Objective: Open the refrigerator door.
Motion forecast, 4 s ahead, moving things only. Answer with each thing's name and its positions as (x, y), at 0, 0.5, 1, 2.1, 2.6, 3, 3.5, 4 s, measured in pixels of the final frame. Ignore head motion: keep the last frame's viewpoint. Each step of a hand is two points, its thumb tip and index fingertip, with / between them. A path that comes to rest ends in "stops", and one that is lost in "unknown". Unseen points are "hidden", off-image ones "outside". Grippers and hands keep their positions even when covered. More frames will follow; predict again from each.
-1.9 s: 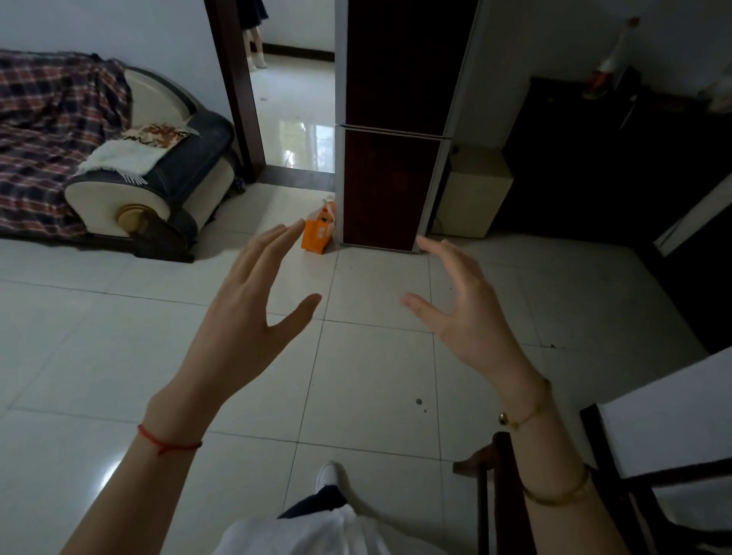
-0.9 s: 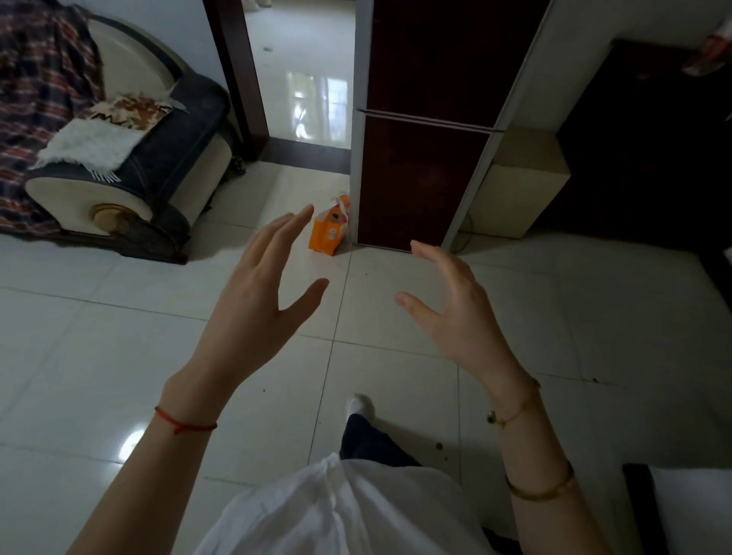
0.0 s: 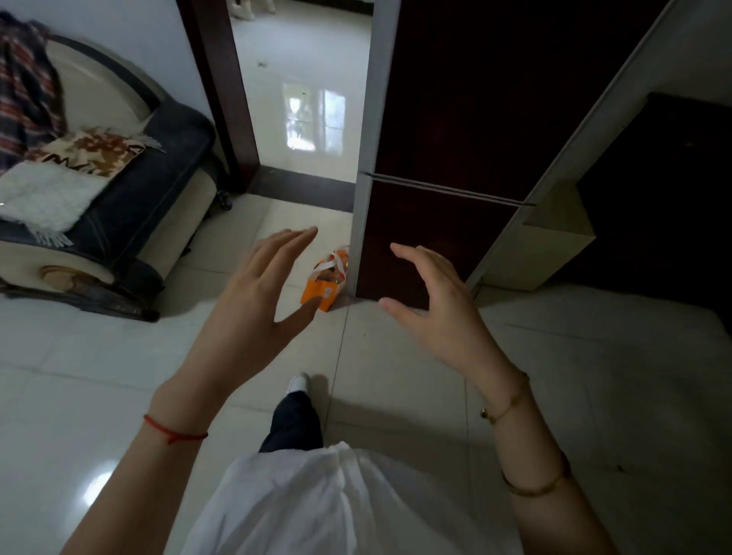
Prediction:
dark red upper refrigerator door: (492, 97) (492, 97) (492, 97) (513, 55) (495, 68) (485, 77) (541, 97) (608, 85)
left hand: (317, 303)/(309, 233) (283, 156)/(288, 98) (326, 98)/(326, 50) (381, 64)/(374, 38) (378, 86)/(379, 75) (383, 106)/(400, 97) (414, 149)/(447, 140) (494, 83)/(513, 71)
right hand: (382, 300)/(392, 245) (326, 167)/(349, 133) (352, 124)/(374, 95) (389, 79)/(411, 55) (379, 85)/(413, 71) (391, 93)/(430, 86) (443, 126)/(483, 122) (540, 177)/(562, 172)

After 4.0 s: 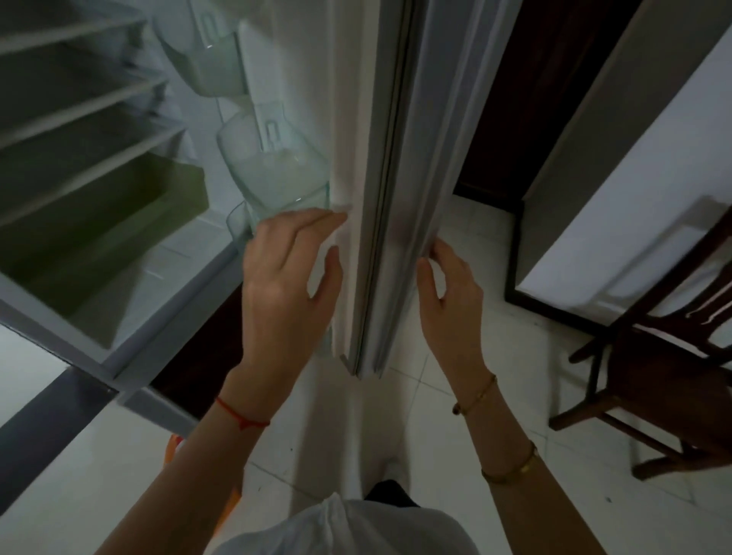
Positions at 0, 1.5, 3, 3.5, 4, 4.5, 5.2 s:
dark red upper refrigerator door: (343, 149) (396, 58) (366, 29) (375, 64) stops
left hand: (326, 245)/(330, 221) (472, 116)/(482, 92) (454, 61)/(453, 41) (457, 68)/(452, 47) (461, 102)/(447, 77) (426, 211)/(403, 193) (381, 413)/(344, 416)
right hand: (424, 262)/(422, 242) (499, 122)/(520, 91) (453, 75)/(461, 37) (472, 74)/(470, 43) (469, 107)/(457, 85) (433, 189)/(408, 170) (368, 320)/(326, 310)

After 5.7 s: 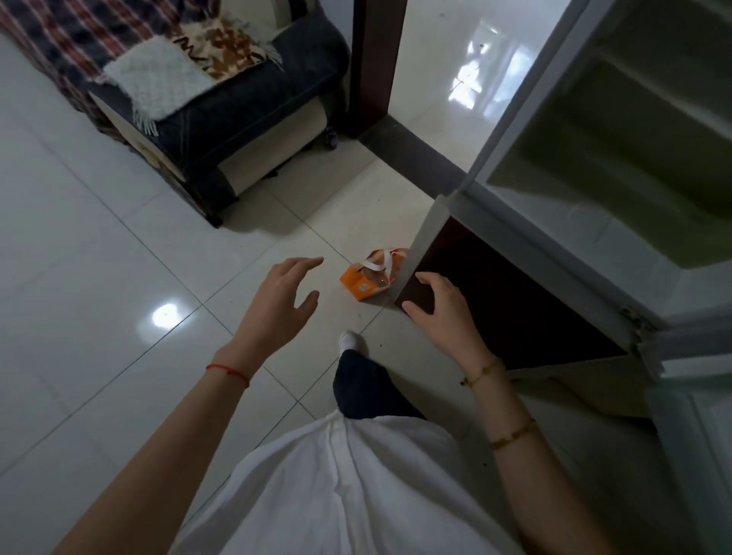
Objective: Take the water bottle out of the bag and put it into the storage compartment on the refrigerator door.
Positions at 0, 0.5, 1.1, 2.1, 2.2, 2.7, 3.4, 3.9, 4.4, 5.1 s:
orange bag with white handles: (373, 275) (373, 275) (387, 269) (379, 280) (373, 283) (362, 296) (396, 325) (444, 373) (504, 422) (535, 458)
green-capped water bottle: hidden hidden hidden (377, 249) (375, 249) (365, 246) (415, 279) (490, 364) (641, 485) (612, 479)
red-capped water bottle: hidden hidden hidden hidden hidden (390, 236) (452, 278) (521, 368) (664, 474) outside
red-capped water bottle: hidden hidden hidden hidden (379, 261) (374, 263) (416, 307) (475, 396) (623, 517) hidden
red-capped water bottle: hidden hidden hidden hidden hidden (373, 233) (436, 266) (514, 346) (650, 446) outside
left hand: (316, 292)/(319, 259) (348, 219)/(350, 200) (371, 255)/(373, 241) (373, 240)/(375, 240) (371, 238)/(376, 238) (358, 225)/(361, 234) (423, 244)/(429, 249) (543, 314)/(541, 326) (683, 407)/(674, 419) outside
right hand: (405, 302)/(413, 275) (397, 234)/(400, 226) (383, 256)/(394, 246) (386, 263)/(383, 261) (389, 259)/(386, 257) (386, 259)/(379, 254) (447, 303)/(454, 297) (523, 403)/(534, 401) (608, 499)/(622, 506) (586, 478)/(577, 479)

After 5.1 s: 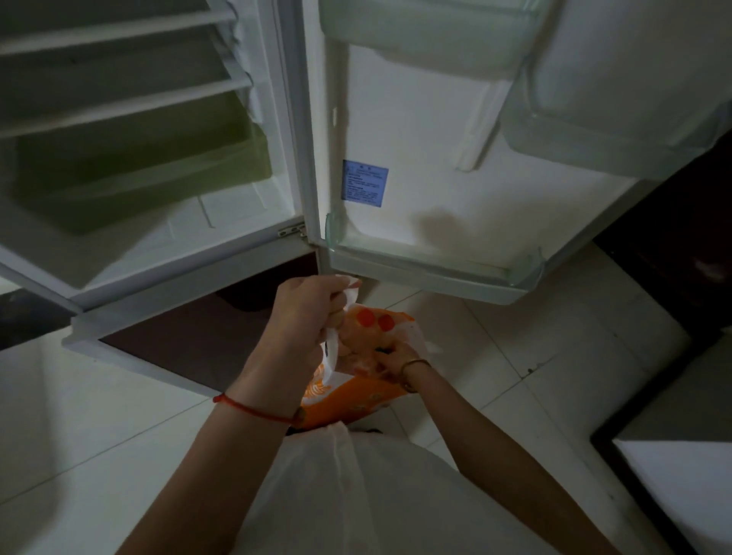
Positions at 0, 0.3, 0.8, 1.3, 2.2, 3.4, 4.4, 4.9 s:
orange bag with white handles: (357, 370) (349, 369) (339, 348) (337, 338) (335, 323) (338, 326) (325, 352) (318, 347)
green-capped water bottle: (342, 364) (349, 361) (359, 356) (368, 319) (373, 209) (348, 208) stops
red-capped water bottle: (382, 328) (375, 329) (357, 302) (353, 304) (346, 307) (351, 310) (353, 319) (402, 223)
red-capped water bottle: hidden hidden hidden (372, 337) (362, 327) (365, 329) (364, 357) (342, 355)
red-capped water bottle: (361, 326) (356, 326) (344, 308) (350, 292) (341, 289) (344, 293) (333, 308) (328, 316)
left hand: (347, 285)/(353, 277) (350, 283)/(356, 275) (330, 273)/(336, 271) (333, 250)/(339, 260) (322, 256)/(334, 258) (326, 259)/(327, 259) (312, 266)/(322, 259) (297, 259)/(305, 256)
right hand: (369, 350)/(375, 351) (366, 348)/(369, 351) (342, 338)/(365, 328) (371, 296)/(382, 291) (384, 185)/(390, 176) (377, 296)/(389, 311) (358, 300)/(366, 304) (413, 192)/(420, 177)

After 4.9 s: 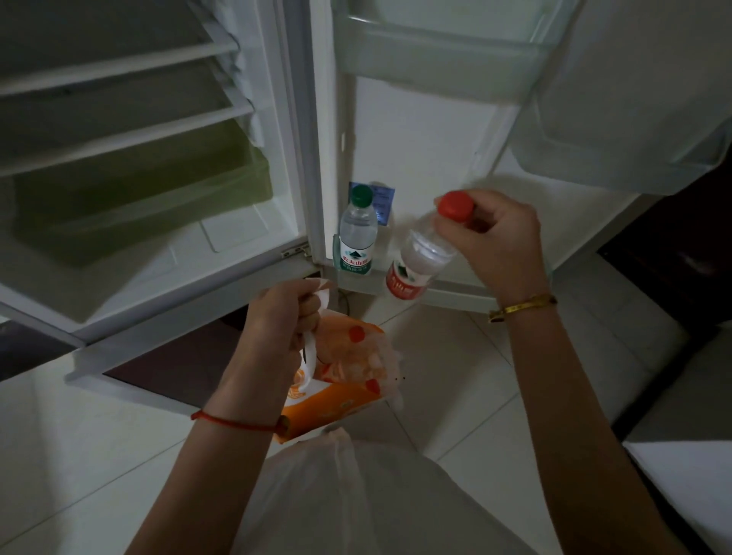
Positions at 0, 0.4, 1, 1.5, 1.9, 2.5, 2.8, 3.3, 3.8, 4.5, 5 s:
orange bag with white handles: (340, 377) (340, 364) (355, 350) (355, 360) (355, 368) (347, 379) (337, 376) (350, 372) (358, 372) (384, 355) (383, 359)
red-capped water bottle: (424, 249) (411, 226) (393, 241) stops
red-capped water bottle: (365, 383) (372, 365) (379, 366) (383, 368) (386, 380) (378, 392) (376, 381) (384, 357) (447, 289) (437, 242) (434, 248)
red-capped water bottle: (348, 343) (348, 327) (362, 323) (364, 326) (369, 338) (364, 352) (361, 356) (368, 356) (374, 356) (403, 344) (399, 348)
left hand: (314, 287)/(322, 283) (316, 280)/(321, 281) (331, 279)/(339, 278) (333, 282)/(332, 274) (337, 287)/(340, 281) (333, 290)/(338, 286) (319, 287)/(326, 287) (341, 285)/(333, 293) (346, 281)/(341, 294) (370, 272)/(356, 283) (372, 278)/(366, 277)
right hand: (431, 217)/(437, 201) (411, 199)/(415, 189) (392, 216)/(389, 212) (400, 240)/(429, 243) (384, 375)/(398, 372) (382, 400)/(393, 401) (371, 385)/(380, 379) (384, 350)/(407, 350) (469, 249)/(498, 253) (439, 201)/(467, 205) (438, 202)/(472, 215)

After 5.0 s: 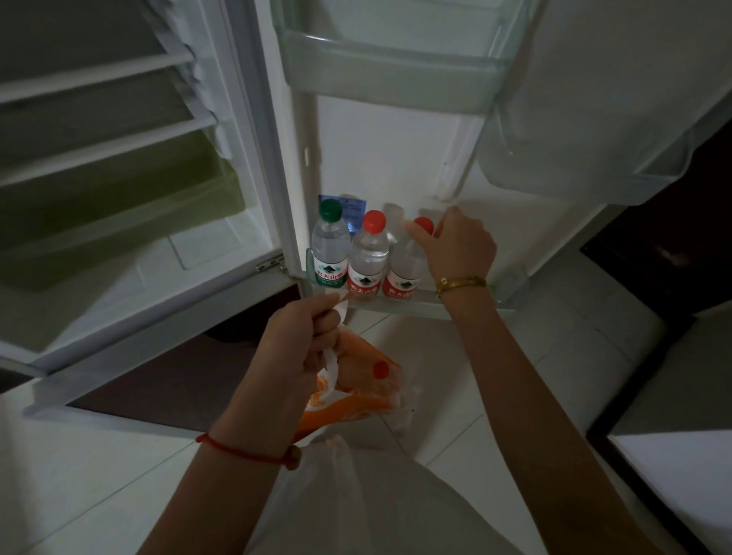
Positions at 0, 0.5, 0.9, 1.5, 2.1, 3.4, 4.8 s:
orange bag with white handles: (351, 387) (336, 399) (319, 407) (300, 400) (345, 382) (448, 398) (500, 403)
red-capped water bottle: (368, 374) (344, 396) (351, 389) (338, 376) (431, 330) (492, 281) (529, 284)
left hand: (339, 300)/(330, 301) (326, 310)/(326, 304) (319, 313)/(315, 305) (302, 292)/(308, 286) (365, 280)/(364, 270) (426, 306)/(414, 324) (468, 304)/(481, 328)
right hand: (408, 215)/(445, 226) (365, 382)/(374, 391) (361, 369)/(363, 373) (350, 352)/(362, 365) (471, 286)/(487, 287) (459, 223)/(475, 229) (421, 381)/(422, 362)

